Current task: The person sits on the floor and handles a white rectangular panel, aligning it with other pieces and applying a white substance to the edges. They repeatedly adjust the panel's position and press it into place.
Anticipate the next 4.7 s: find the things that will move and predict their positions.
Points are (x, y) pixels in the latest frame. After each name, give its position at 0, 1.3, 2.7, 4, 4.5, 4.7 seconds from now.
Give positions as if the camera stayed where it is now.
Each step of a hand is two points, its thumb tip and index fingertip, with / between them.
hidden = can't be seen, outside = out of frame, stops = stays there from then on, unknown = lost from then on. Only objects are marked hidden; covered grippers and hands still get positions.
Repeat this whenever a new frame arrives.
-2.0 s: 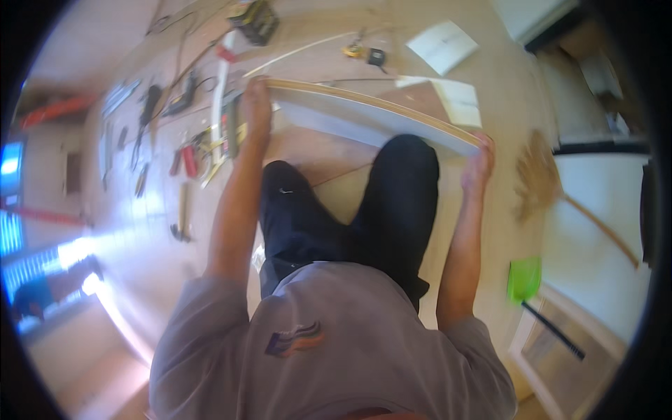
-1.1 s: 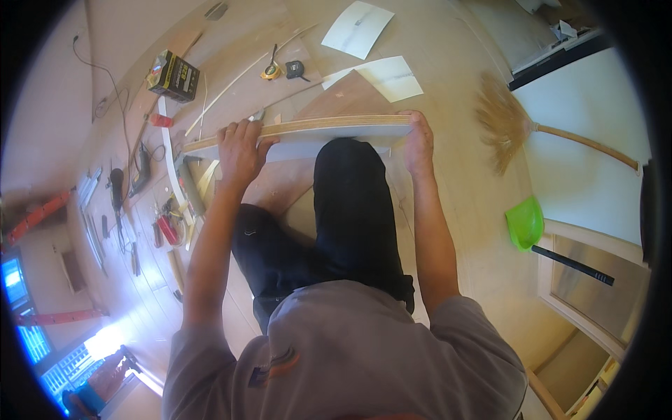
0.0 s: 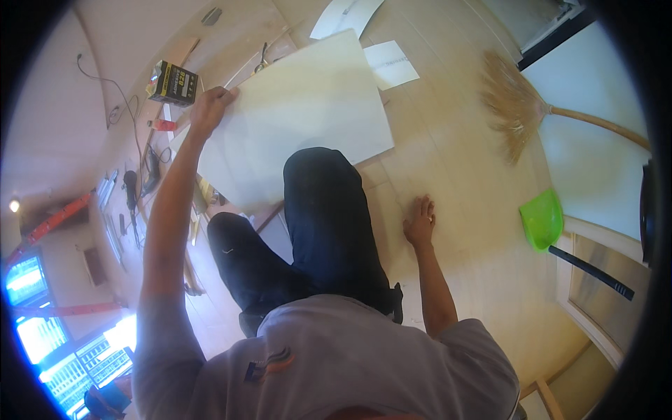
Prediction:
white laminated rectangular panel: (294, 119) (310, 132) (307, 138) (301, 136) (292, 138) (290, 139)
left hand: (238, 92)/(228, 99) (277, 193)/(254, 178) (263, 192)/(246, 183) (285, 200)/(254, 179) stops
right hand: (408, 220)/(419, 199) (307, 173)/(302, 153) (375, 142)/(375, 148) (296, 165)/(296, 147) (280, 108)/(277, 95) (280, 106)/(278, 95)

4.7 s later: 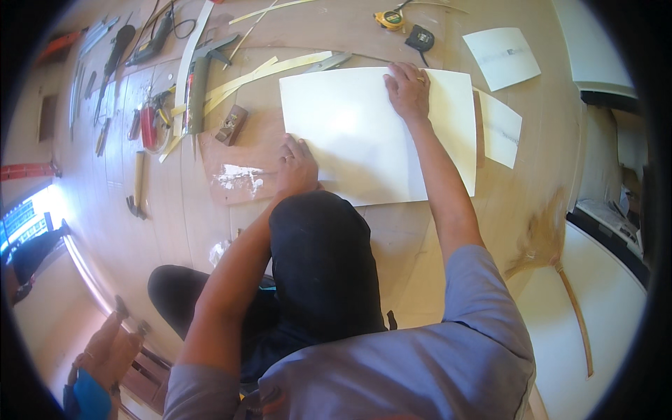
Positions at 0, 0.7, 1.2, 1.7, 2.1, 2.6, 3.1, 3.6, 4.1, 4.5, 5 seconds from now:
left hand: (317, 185)/(299, 141) (317, 181)/(304, 136) (247, 289)/(252, 281) outside/(187, 415) outside outside outside outside outside outside (146, 407)/(150, 407)
right hand: (387, 79)/(393, 65) (364, 246)/(360, 224) (382, 363)/(367, 348) outside outside (507, 410)/(504, 398) (483, 380)/(478, 385) (246, 358)/(250, 339) (142, 377)/(145, 360) (99, 293)/(106, 282) (59, 278)/(65, 273)

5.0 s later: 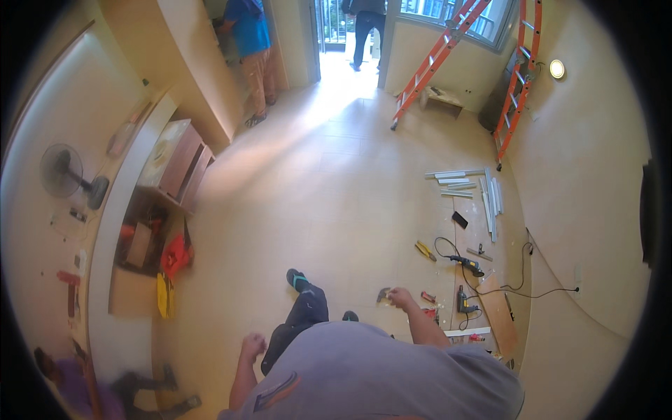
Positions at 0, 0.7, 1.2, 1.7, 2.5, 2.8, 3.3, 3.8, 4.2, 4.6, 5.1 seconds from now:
left hand: (264, 336)/(265, 339) (264, 169)/(265, 172) (234, 189)/(234, 193) (252, 170)/(252, 173) (292, 81)/(291, 84) (280, 85)/(279, 87) (297, 80)/(296, 84) (310, 54)/(309, 55) (324, 44)/(323, 46) (300, 55)/(300, 57) (320, 44)/(319, 47)
right hand: (389, 295)/(388, 296) (360, 245)/(360, 245) (362, 193)/(362, 197) (348, 133)/(349, 135) (339, 125)/(342, 128) (366, 104)/(366, 104) (378, 87)/(376, 92) (370, 72)/(370, 76) (366, 59)/(366, 62) (369, 59)/(369, 62) (374, 44)/(375, 47)

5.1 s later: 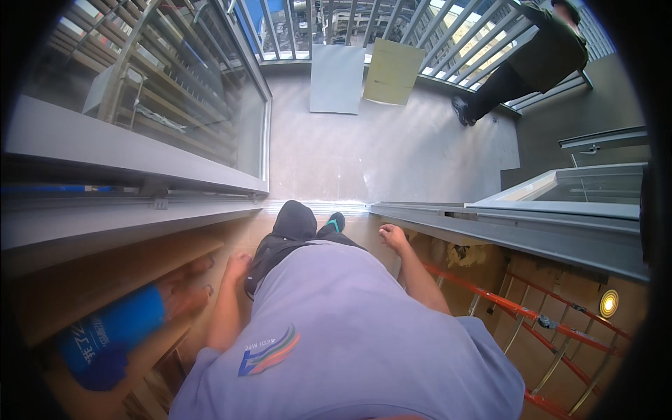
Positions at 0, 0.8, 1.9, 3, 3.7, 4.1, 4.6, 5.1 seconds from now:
plywood board with one white face: (336, 80) (336, 80) (336, 80) (336, 107) (337, 121) (334, 116) (344, 104) (337, 74)
thin laminate sheet with yellowish back: (393, 72) (393, 72) (393, 72) (393, 72) (393, 72) (392, 73) (417, 90) (425, 113)
left hand: (249, 256)/(251, 257) (284, 90)/(283, 92) (319, 86)/(316, 85) (341, 94)/(341, 91) (341, 111)/(343, 107) (338, 105)/(338, 102) (333, 83)/(334, 85) (326, 63)/(324, 62)
right hand: (381, 232)/(380, 229) (373, 199)/(373, 199) (406, 95)/(404, 101) (385, 111)/(381, 117) (408, 60)/(411, 56) (402, 59)/(403, 54) (430, 86)/(433, 87) (430, 107)/(431, 113)

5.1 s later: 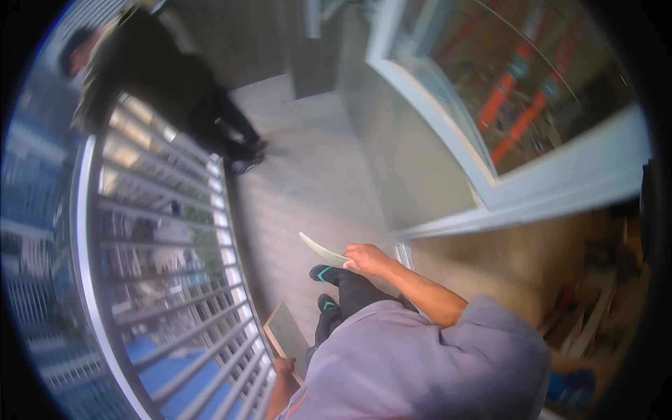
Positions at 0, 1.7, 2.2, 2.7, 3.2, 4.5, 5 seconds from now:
plywood board with one white face: (288, 336) (459, 261) (504, 230) (535, 229) (554, 221) (582, 203) (587, 188)
thin laminate sheet with yellowish back: (326, 252) (543, 308) (568, 295) (582, 286) (589, 273) (606, 229) (607, 211)
left hand: (296, 359)/(292, 358) (433, 280)/(426, 275) (481, 238)/(475, 233) (518, 234)/(513, 230) (540, 232)/(536, 232) (573, 214)/(569, 214) (578, 195)/(575, 195)
right hand: (347, 267)/(349, 261) (558, 319)/(557, 319) (582, 308)/(579, 308) (591, 292)/(590, 295) (599, 278)/(598, 282) (612, 230)/(612, 232) (614, 211)/(615, 215)

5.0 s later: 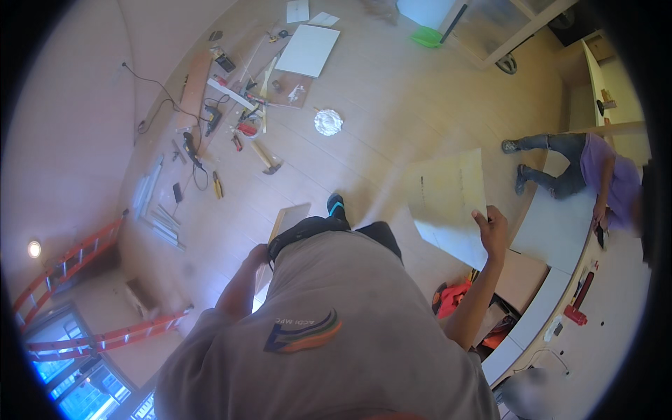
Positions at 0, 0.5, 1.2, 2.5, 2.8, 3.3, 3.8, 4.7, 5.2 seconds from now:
plywood board with one white face: (288, 224) (288, 179) (332, 183) (286, 82) (289, 80) (298, 57) (303, 53) stops
thin laminate sheet with yellowish back: (448, 205) (465, 110) (421, 6) outside outside outside outside outside outside
left hand: (274, 253)/(272, 254) (282, 184)/(278, 187) (333, 165)/(331, 168) (283, 52)/(282, 59) (286, 46)/(286, 50) (307, 21)/(306, 26) (372, 31)/(378, 37) (339, 29)/(342, 33) (308, 19)/(315, 21)
right hand: (476, 211)/(488, 219) (494, 106)/(506, 111) outside outside outside outside outside outside outside

